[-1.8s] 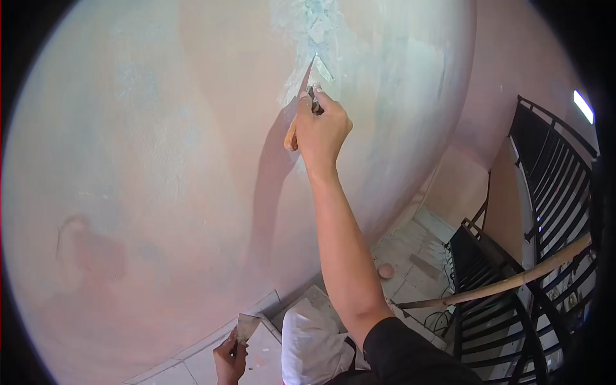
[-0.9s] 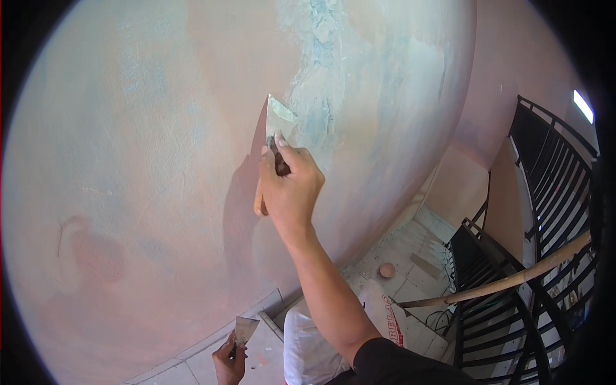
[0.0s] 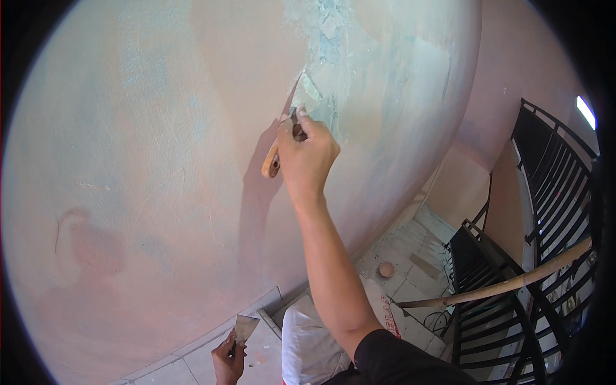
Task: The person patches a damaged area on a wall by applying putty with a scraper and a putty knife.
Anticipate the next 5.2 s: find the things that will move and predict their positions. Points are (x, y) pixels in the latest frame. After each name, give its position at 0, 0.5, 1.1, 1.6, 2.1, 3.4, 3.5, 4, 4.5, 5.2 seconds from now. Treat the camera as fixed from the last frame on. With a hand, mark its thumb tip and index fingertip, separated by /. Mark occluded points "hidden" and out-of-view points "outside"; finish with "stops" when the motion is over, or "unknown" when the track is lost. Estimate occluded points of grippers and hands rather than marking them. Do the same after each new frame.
putty knife with light wooden handle: (294, 113) (307, 128) (294, 141) (330, 115) (316, 97) (311, 132) (297, 147) (328, 132) (283, 200) (287, 213)
right hand: (289, 125)/(300, 108) (303, 136)/(314, 122) (290, 152)/(298, 139) (326, 120)/(331, 117) (313, 102)/(319, 98) (308, 138)/(314, 131) (295, 156)/(301, 145) (324, 140)/(330, 132) (282, 207)/(287, 193) (286, 223)/(291, 210)

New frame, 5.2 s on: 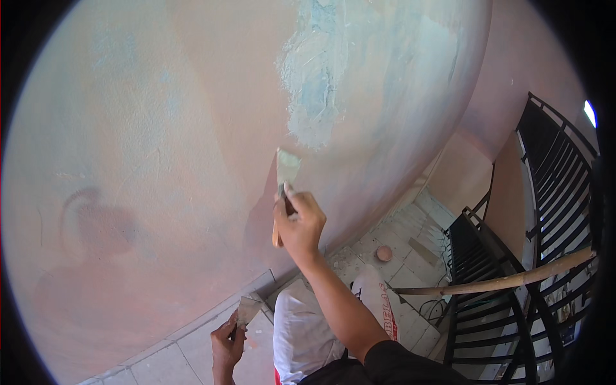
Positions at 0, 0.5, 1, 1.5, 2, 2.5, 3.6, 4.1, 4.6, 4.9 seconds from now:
putty knife with light wooden handle: (282, 190) (311, 149) (321, 125) (314, 135) (330, 69) (291, 102) (290, 92) (296, 226) (292, 271) (303, 269)
metal scraper with dark handle: (242, 321) (246, 320) (243, 319) (244, 316) (244, 317) (244, 319) (241, 320) (243, 310) (259, 298) (253, 305)
left hand: (241, 328)/(238, 310) (245, 326)/(241, 307) (242, 325)/(239, 309) (244, 323)/(241, 305) (243, 322)/(240, 305) (242, 325)/(239, 307) (241, 325)/(237, 309) (242, 317)/(240, 298) (254, 302)/(260, 280) (246, 312)/(253, 290)
right hand: (281, 200)/(287, 186) (307, 158)/(313, 145) (315, 137)/(322, 124) (311, 144)/(319, 132) (324, 73)/(335, 67) (287, 114)/(297, 97) (286, 104)/(298, 87) (300, 228)/(290, 223) (300, 270)/(287, 267) (316, 263)/(296, 269)

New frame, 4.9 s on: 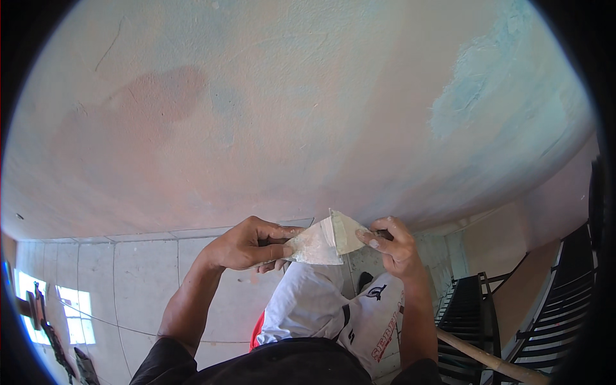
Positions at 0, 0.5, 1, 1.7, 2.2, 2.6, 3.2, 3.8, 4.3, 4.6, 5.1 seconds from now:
putty knife with light wooden handle: (364, 237) (360, 270) (348, 275) (356, 265) (474, 136) (484, 93) (481, 77) (460, 77) (490, 79) (490, 73) (478, 73)
metal scraper with dark handle: (299, 247) (294, 215) (307, 235) (294, 223) (274, 244) (260, 248) stops
left hand: (289, 251)/(307, 232) (287, 225)/(298, 208) (292, 243)/(313, 231) (277, 234)/(300, 226) (265, 255)/(276, 244) (258, 257)/(269, 245) (257, 258)/(267, 246) (248, 259)/(257, 247) stops
right hand: (377, 238)/(360, 234) (369, 268)/(354, 268) (357, 272)/(340, 267) (368, 266)/(350, 264) (470, 138)/(465, 131) (480, 100)/(489, 93) (478, 83)/(485, 79) (454, 82)/(466, 78) (487, 81)/(496, 80) (488, 78)/(488, 77) (475, 78)/(478, 77)

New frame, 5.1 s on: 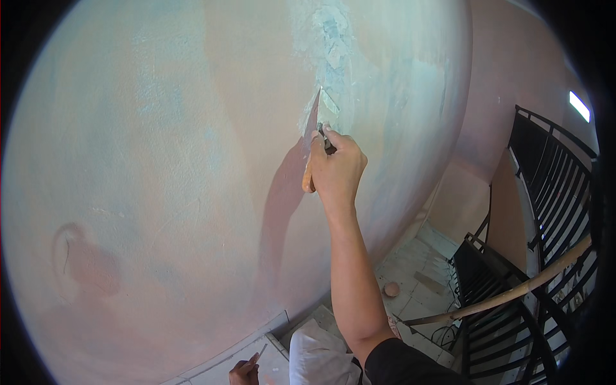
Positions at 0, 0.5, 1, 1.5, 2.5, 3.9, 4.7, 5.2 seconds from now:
putty knife with light wooden handle: (321, 128) (309, 147) (336, 144) (317, 145) (322, 128) (297, 182) (340, 127) (316, 137)
right hand: (319, 137)/(324, 130) (306, 157)/(313, 141) (331, 152)/(337, 142) (317, 151)/(322, 142) (322, 135)/(326, 130) (296, 192)/(302, 180) (340, 133)/(345, 127) (316, 144)/(322, 136)

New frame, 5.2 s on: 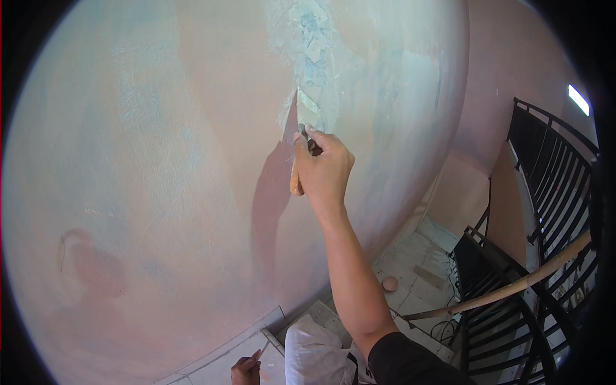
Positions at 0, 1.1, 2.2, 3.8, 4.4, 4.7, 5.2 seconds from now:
putty knife with light wooden handle: (302, 131) (315, 136) (308, 120) (327, 132) (289, 181) (309, 177) (316, 115)
right hand: (301, 138)/(308, 130) (313, 142)/(318, 142) (305, 130)/(312, 124) (324, 143)/(329, 138) (290, 192)/(296, 183) (306, 187)/(310, 179) (314, 125)/(319, 120)

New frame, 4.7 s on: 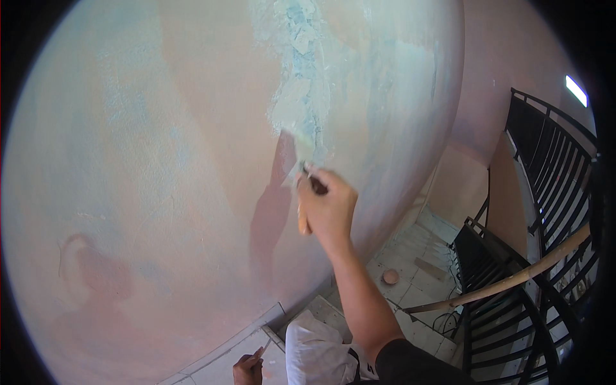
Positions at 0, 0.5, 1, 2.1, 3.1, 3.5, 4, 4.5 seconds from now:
putty knife with light wooden handle: (303, 169) (309, 106) (281, 141) (303, 148) (293, 218) (306, 201) (324, 289) (311, 303)
metal scraper with dark handle: (260, 352) (261, 353) (261, 353) (259, 354) (259, 355) (267, 351) (270, 325) (267, 328)
left hand: (260, 363)/(260, 350) (261, 363)/(261, 351) (261, 363)/(261, 351) (260, 364)/(261, 351) (260, 364)/(261, 351) (265, 361)/(267, 348) (261, 330)/(266, 315) (261, 330)/(267, 314)
right hand: (301, 180)/(305, 171) (307, 116)/(313, 111) (279, 151)/(287, 143) (304, 155)/(308, 149) (294, 223)/(297, 212) (308, 208)/(310, 195) (330, 295)/(320, 294) (320, 300)/(302, 303)

